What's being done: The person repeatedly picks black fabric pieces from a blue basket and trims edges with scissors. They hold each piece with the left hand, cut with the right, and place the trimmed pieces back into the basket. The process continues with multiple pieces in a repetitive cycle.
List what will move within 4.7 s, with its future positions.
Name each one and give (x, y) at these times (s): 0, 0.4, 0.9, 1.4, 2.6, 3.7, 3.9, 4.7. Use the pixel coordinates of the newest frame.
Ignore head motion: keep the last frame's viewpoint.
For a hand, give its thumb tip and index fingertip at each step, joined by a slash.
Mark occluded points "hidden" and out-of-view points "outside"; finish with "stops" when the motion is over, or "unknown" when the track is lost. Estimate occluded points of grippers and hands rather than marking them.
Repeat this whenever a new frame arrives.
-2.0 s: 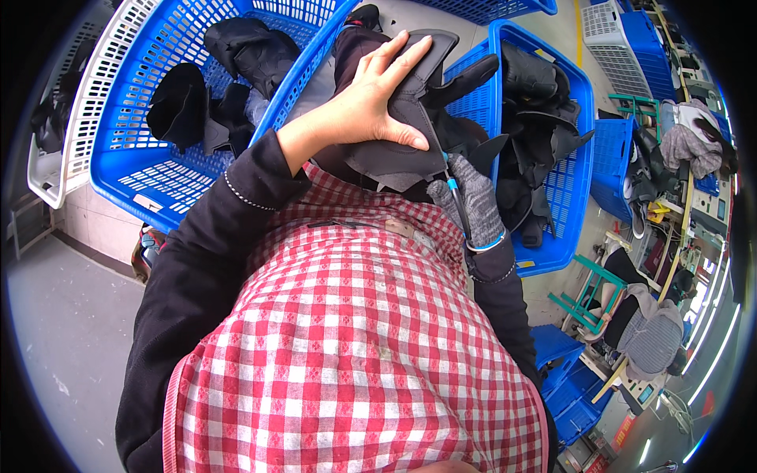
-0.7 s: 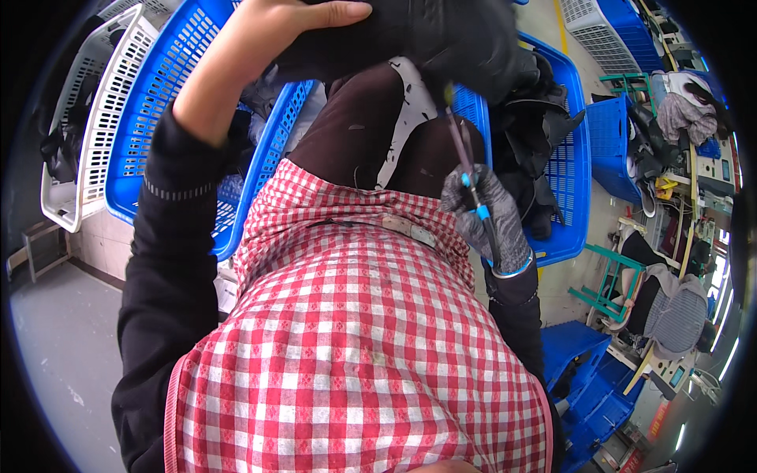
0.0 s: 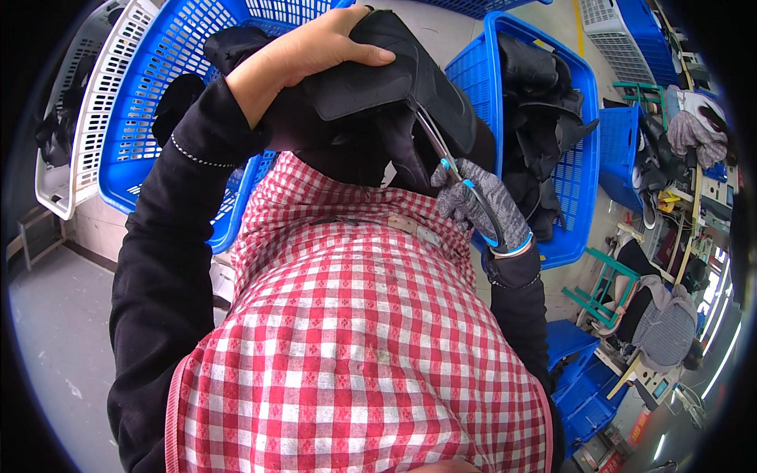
black fabric shoe upper: (384, 89) (389, 88) (378, 85) (372, 83) (377, 74) (402, 83) (393, 71) (399, 84)
blue-handled scissors: (450, 168) (450, 166) (429, 168) (412, 170) (475, 157) (535, 145) (542, 146) (521, 148)
left hand: (395, 59)/(391, 32) (395, 59)/(389, 29) (374, 62)/(377, 29) (370, 64)/(382, 31) (399, 104)/(396, 121) (423, 44)/(418, 28) (402, 27)/(387, 11) outside
right hand: (454, 184)/(434, 173) (457, 170)/(435, 169) (427, 187)/(412, 177) (407, 191)/(402, 176) (444, 164)/(444, 139) (529, 143)/(528, 130) (544, 144)/(533, 124) (479, 148)/(502, 125)

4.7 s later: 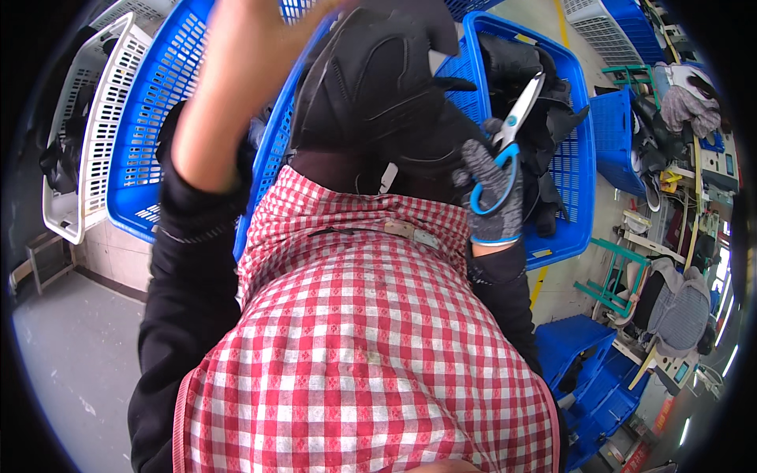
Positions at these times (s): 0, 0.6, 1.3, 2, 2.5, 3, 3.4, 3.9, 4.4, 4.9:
black fabric shoe upper: (378, 95) (378, 133) (383, 135) (383, 136) (384, 138) (381, 119) (387, 93) (397, 105) stops
blue-handled scissors: (505, 142) (441, 186) (434, 183) (435, 182) (436, 182) (520, 158) (433, 159) (447, 186) (446, 186) (443, 177)
left hand: (360, 3)/outside (375, 124)/(376, 52) (381, 125)/(388, 55) (382, 128)/(392, 60) (382, 132)/(392, 62) (423, 111)/(426, 78) (362, 131)/(359, 75) (347, 111)/(386, 73) stops
right hand: (463, 147)/(484, 122) (425, 211)/(426, 181) (416, 208)/(419, 180) (420, 210)/(430, 176) (428, 204)/(435, 175) (524, 145)/(489, 151) (417, 180)/(418, 156) (453, 202)/(436, 188) (452, 190)/(434, 183) (442, 189)/(432, 179)

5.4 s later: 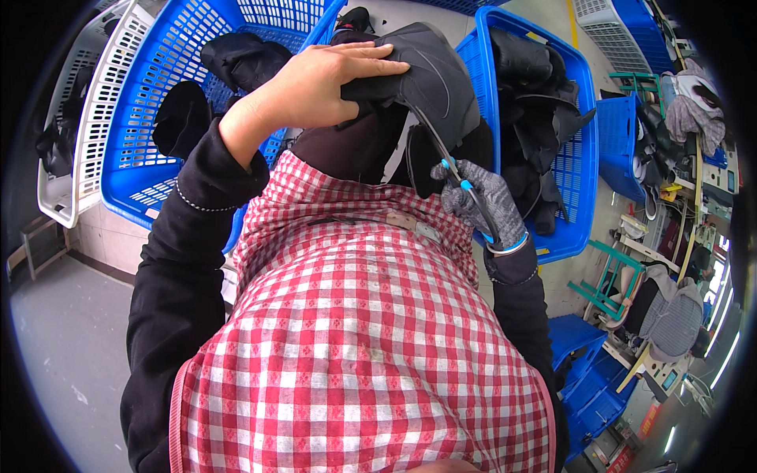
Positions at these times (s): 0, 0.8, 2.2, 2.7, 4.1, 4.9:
black fabric shoe upper: (414, 90) (419, 91) (415, 96) (402, 97) (404, 84) (375, 47)
blue-handled scissors: (451, 168) (450, 163) (445, 162) (419, 162) (483, 150) (470, 161)
left hand: (339, 94)/(405, 65) (356, 100)/(411, 71) (358, 106)/(398, 85) (346, 104)/(377, 97) (368, 61)/(380, 45) (331, 52)/(339, 37)
right hand: (453, 174)/(438, 170) (455, 178)/(438, 164) (446, 174)/(433, 176) (417, 183)/(409, 178) (477, 167)/(460, 155) (474, 169)/(453, 162)

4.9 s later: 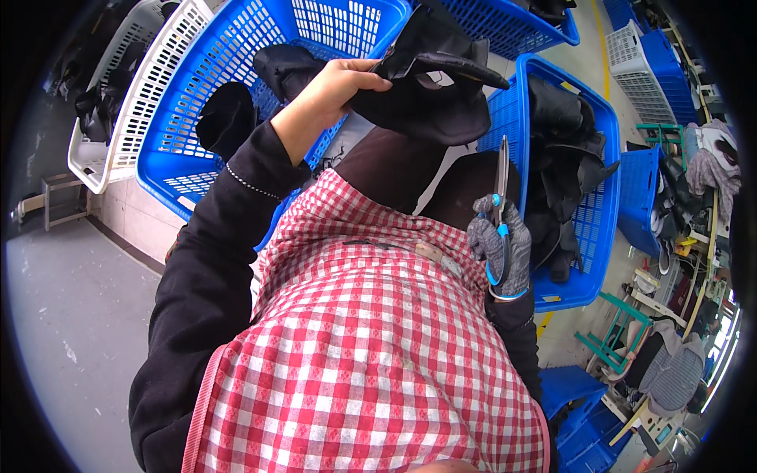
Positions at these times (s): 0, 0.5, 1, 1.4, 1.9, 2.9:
black fabric shoe upper: (426, 85) (461, 103) (459, 124) (428, 150) (438, 162) (453, 163)
blue-handled scissors: (499, 203) (514, 179) (500, 182) (533, 181) (492, 206) (478, 221)
left hand: (386, 83)/(394, 70) (441, 158)/(429, 98) (465, 106)/(452, 61) (449, 140)/(457, 117) (468, 161)/(470, 151) (470, 184)/(476, 179)
right hand: (502, 211)/(484, 203) (493, 199)/(488, 166) (465, 213)/(491, 165) (521, 196)/(518, 171) (492, 215)/(476, 202) (461, 235)/(467, 214)

